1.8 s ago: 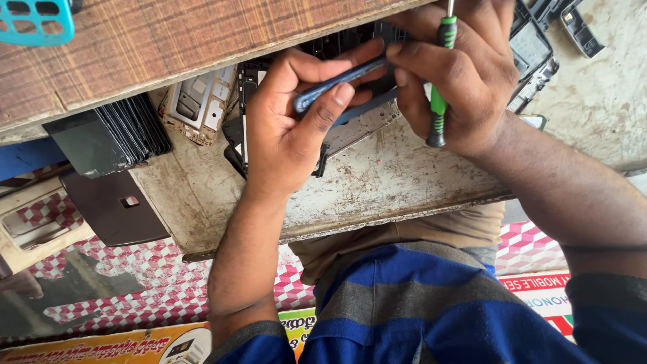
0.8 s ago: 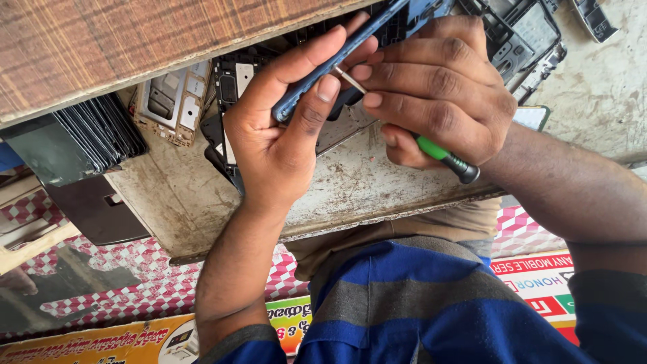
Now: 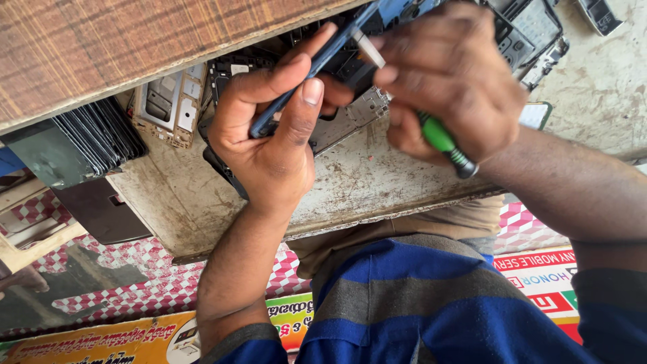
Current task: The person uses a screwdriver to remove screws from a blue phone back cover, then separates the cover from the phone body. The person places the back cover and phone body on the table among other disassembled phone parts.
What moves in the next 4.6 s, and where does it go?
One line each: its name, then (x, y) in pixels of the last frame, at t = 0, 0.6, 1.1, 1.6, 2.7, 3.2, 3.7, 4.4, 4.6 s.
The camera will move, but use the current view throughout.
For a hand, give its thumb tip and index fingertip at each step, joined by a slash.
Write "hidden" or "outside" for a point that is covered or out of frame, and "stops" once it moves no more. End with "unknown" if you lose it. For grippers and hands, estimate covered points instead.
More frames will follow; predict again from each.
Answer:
blue phone back frame: (326, 59) (315, 63) (303, 61) (306, 62) (367, 135) (330, 109) (336, 110) (327, 101) (333, 114)
green and black screwdriver: (414, 105) (425, 91) (411, 85) (440, 95) (474, 80) (480, 71) (478, 79) (415, 89) (438, 111)
left hand: (313, 90)/(305, 82) (293, 82)/(285, 84) (280, 66)/(271, 57) (270, 71)/(265, 65) (354, 142)/(366, 54) (318, 108)/(301, 27) (322, 114)/(312, 29) (319, 103)/(310, 24) (321, 110)/(316, 25)
right hand: (395, 91)/(394, 75) (416, 62)/(404, 52) (415, 60)/(395, 50) (414, 65)/(414, 43) (445, 62)/(428, 23) (466, 62)/(434, 26) (462, 49)/(474, 27) (401, 54)/(388, 40) (403, 85)/(409, 68)

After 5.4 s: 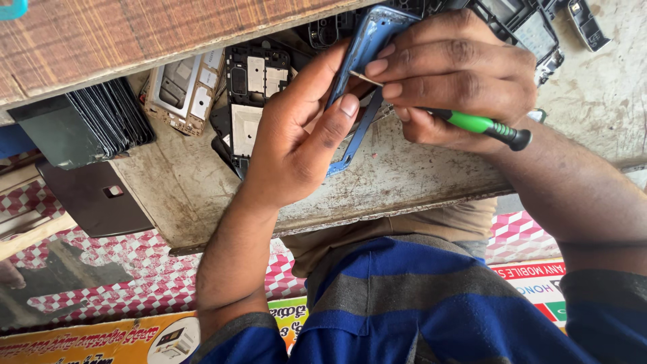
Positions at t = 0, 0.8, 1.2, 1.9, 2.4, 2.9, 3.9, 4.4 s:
green and black screwdriver: (440, 112) (442, 115) (450, 103) (456, 92) (459, 85) (460, 86) (457, 88) (457, 78)
left hand: (354, 103)/(362, 49) (360, 100)/(367, 75) (362, 99)/(366, 74) (362, 98)/(366, 71) (361, 96)/(367, 72) (365, 99)/(367, 66) stops
right hand: (393, 99)/(395, 91) (392, 100)/(397, 92) (400, 83)/(404, 81) (407, 66)/(415, 64) (412, 68)/(419, 63) (408, 72)/(416, 68) (404, 79)/(408, 69) (407, 74)/(411, 66)

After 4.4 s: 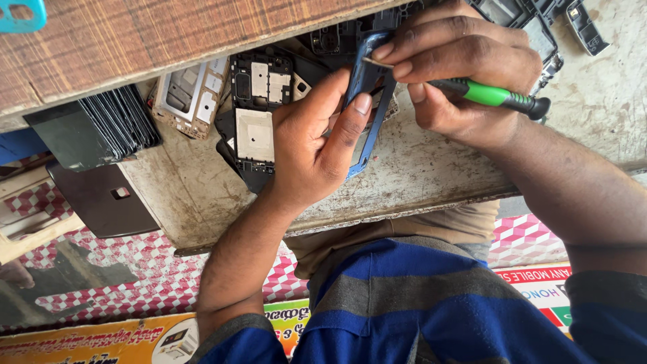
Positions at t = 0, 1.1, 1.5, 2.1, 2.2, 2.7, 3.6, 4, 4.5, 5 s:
green and black screwdriver: (456, 87) (467, 80) (461, 87) (458, 87) (455, 88) (463, 85) (461, 77) (462, 71) (464, 75) (460, 83)
right hand: (406, 83)/(410, 75) (416, 68)/(418, 63) (410, 80)/(412, 76) (404, 80)/(408, 75) (407, 81)/(409, 75) (412, 81)/(412, 74) (410, 74)/(410, 67) (414, 76)/(410, 70) (415, 82)/(411, 76) (402, 80)/(403, 76)

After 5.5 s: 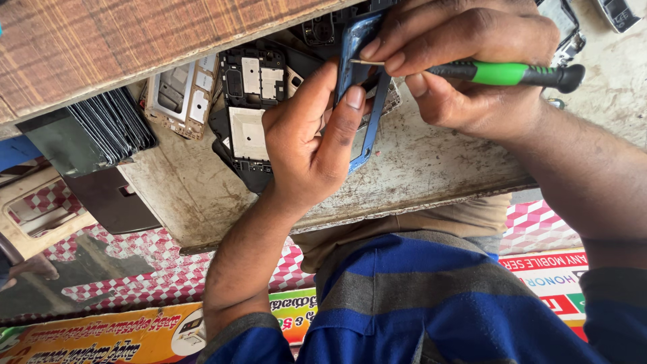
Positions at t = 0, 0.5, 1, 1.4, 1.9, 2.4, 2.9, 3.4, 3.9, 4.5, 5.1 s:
green and black screwdriver: (466, 70) (465, 71) (465, 75) (463, 64) (459, 75) (457, 72) (466, 62) (459, 75) (468, 59) (455, 50) (462, 41)
left hand: (356, 95)/(353, 67) (353, 96)/(351, 61) (357, 94)/(354, 66) (352, 93)/(349, 56) (352, 90)/(348, 57) (353, 91)/(349, 59) (352, 93)/(352, 60) (353, 94)/(349, 58) (352, 87)/(350, 54) (355, 66)/(328, 25) (347, 66)/(339, 56)
right hand: (409, 68)/(406, 65) (405, 71)/(400, 69) (401, 71)/(399, 72) (407, 68)/(399, 68) (402, 80)/(399, 74) (398, 75)/(397, 71) (408, 76)/(405, 71) (396, 79)/(395, 73) (410, 77)/(405, 71) (403, 64)/(407, 48) (407, 55)/(411, 41)

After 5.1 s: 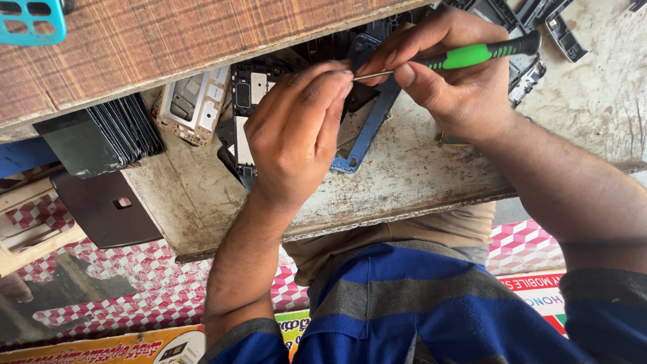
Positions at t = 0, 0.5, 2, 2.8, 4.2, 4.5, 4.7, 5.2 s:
blue phone back frame: (360, 104) (360, 104) (356, 105) (388, 246) (412, 181) stops
green and black screwdriver: (446, 61) (444, 59) (429, 109) (463, 289) hidden hidden (509, 215) (521, 178)
left hand: (348, 80)/(341, 71) (335, 81)/(341, 73) (345, 87)/(328, 67) (362, 226)/(362, 197) (340, 200)/(301, 214) (336, 197)/(303, 210) (341, 204)/(317, 203) (335, 210)/(308, 203)
right hand: (401, 71)/(403, 60) (406, 69)/(408, 60) (394, 92)/(392, 82) (431, 280)/(439, 254) unknown

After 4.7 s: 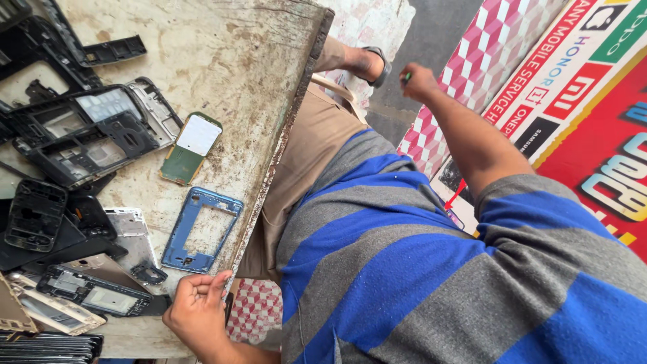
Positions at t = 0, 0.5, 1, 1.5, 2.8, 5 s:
blue phone back frame: (202, 230) (202, 230) (202, 230) (202, 230) (202, 230) (199, 244)
green and black screwdriver: (406, 78) (381, 41) (349, 61) hidden (349, 101) hidden
left hand: (222, 266)/(211, 280) (225, 271)/(209, 284) (215, 290)/(202, 282) (228, 263)/(217, 264) (213, 265)/(178, 267) (217, 270)/(190, 283)
right hand: (393, 77)/(393, 65) (366, 51)/(361, 30) (327, 60)/(334, 41) (300, 88)/(275, 63) (336, 111)/(329, 104) (305, 76)/(296, 64)

